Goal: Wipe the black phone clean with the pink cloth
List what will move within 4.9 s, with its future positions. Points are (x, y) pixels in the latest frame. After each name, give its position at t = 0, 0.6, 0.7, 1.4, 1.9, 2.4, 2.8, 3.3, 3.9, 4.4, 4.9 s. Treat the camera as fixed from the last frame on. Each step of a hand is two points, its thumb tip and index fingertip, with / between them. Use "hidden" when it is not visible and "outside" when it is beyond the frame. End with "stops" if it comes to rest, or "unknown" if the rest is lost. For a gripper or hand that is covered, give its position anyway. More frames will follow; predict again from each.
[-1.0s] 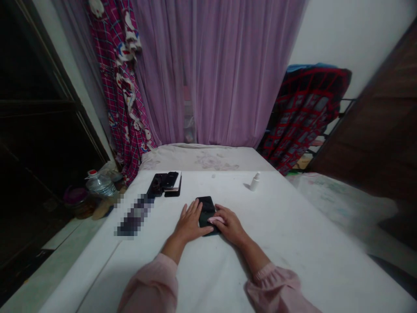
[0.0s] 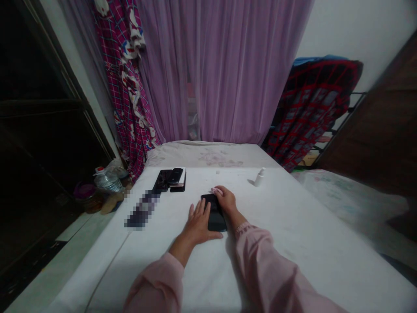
small pink cloth: (216, 191) (217, 189) (217, 189) (216, 182) (218, 176) (220, 181) (218, 174) (219, 179) stops
black phone: (214, 213) (213, 206) (212, 205) (213, 191) (213, 183) stops
left hand: (221, 236)/(210, 202) (217, 224)/(209, 198) (218, 223)/(209, 197) unknown
right hand: (214, 190)/(213, 189) (217, 190)/(213, 187) (217, 190)/(212, 187) (215, 181)/(212, 181) (217, 176)/(214, 176) (220, 181)/(217, 182) (217, 174)/(215, 175) (219, 179)/(216, 179) (219, 179)/(217, 179) (217, 175)/(215, 175) (217, 178)/(215, 179)

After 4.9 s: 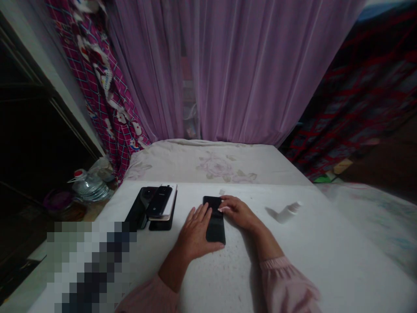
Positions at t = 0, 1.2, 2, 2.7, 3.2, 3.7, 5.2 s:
small pink cloth: (224, 209) (221, 204) (222, 211) (223, 223) (221, 206) (223, 225) (223, 221)
right hand: (222, 209)/(218, 209) (220, 203)/(217, 204) (221, 211)/(218, 211) (223, 228)/(221, 224) (219, 206)/(218, 207) (225, 229)/(221, 226) (223, 225)/(220, 221)

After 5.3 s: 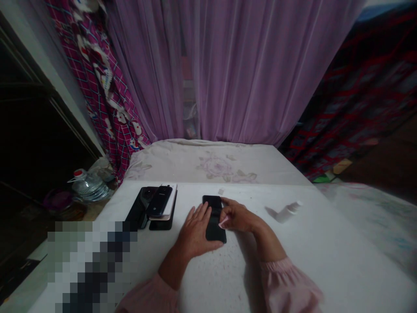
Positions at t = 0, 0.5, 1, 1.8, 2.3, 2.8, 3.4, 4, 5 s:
small pink cloth: (223, 223) (221, 209) (218, 204) (218, 205) (218, 197) (222, 224) (222, 243) (219, 220) (218, 208)
black phone: (214, 218) (214, 218) (214, 219) (214, 220) (214, 220) (214, 222) (213, 236) (212, 229) (213, 220)
right hand: (224, 227)/(221, 223) (220, 208)/(219, 209) (218, 204)/(215, 203) (219, 207)/(216, 205) (218, 198)/(216, 197) (222, 224)/(218, 222) (223, 243)/(218, 240) (220, 221)/(215, 220) (221, 209)/(217, 208)

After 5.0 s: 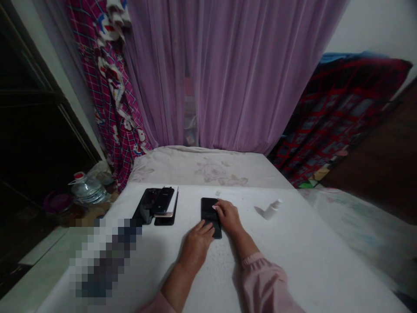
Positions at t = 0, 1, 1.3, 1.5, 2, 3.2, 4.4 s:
small pink cloth: (215, 207) (213, 203) (213, 217) (213, 218) (212, 199) (217, 229) (215, 212)
right hand: (217, 207)/(213, 207) (213, 202)/(211, 202) (216, 215)/(212, 215) (215, 217)/(212, 217) (212, 198)/(210, 199) (219, 226)/(215, 226) (216, 210)/(214, 211)

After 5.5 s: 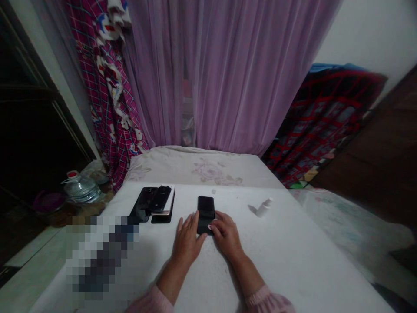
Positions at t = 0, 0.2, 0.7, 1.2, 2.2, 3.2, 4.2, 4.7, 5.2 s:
small pink cloth: (210, 227) (209, 218) (210, 206) (205, 212) (203, 223) (206, 228) (200, 205) (201, 207) (211, 195)
right hand: (213, 225)/(209, 225) (210, 216)/(208, 217) (210, 206)/(208, 204) (206, 211)/(204, 212) (204, 223)/(202, 222) (207, 226)/(205, 226) (201, 206)/(200, 205) (201, 207)/(200, 207) (208, 197)/(209, 198)

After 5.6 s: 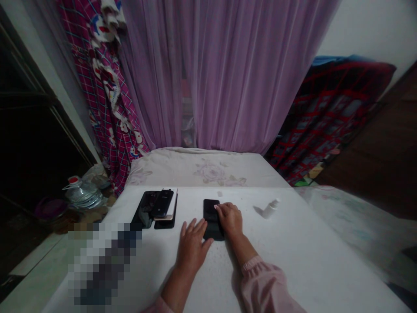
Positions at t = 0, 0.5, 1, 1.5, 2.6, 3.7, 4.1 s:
small pink cloth: (216, 207) (218, 220) (218, 200) (212, 206) (208, 202) (211, 203) (219, 206)
left hand: (208, 238)/(208, 223) (208, 239)/(208, 223) (209, 240)/(210, 224) (211, 244)/(212, 230) stops
right hand: (217, 206)/(216, 207) (220, 220)/(217, 220) (218, 199)/(217, 201) (212, 205)/(211, 205) (208, 202)/(207, 202) (211, 202)/(211, 203) (220, 206)/(219, 205)

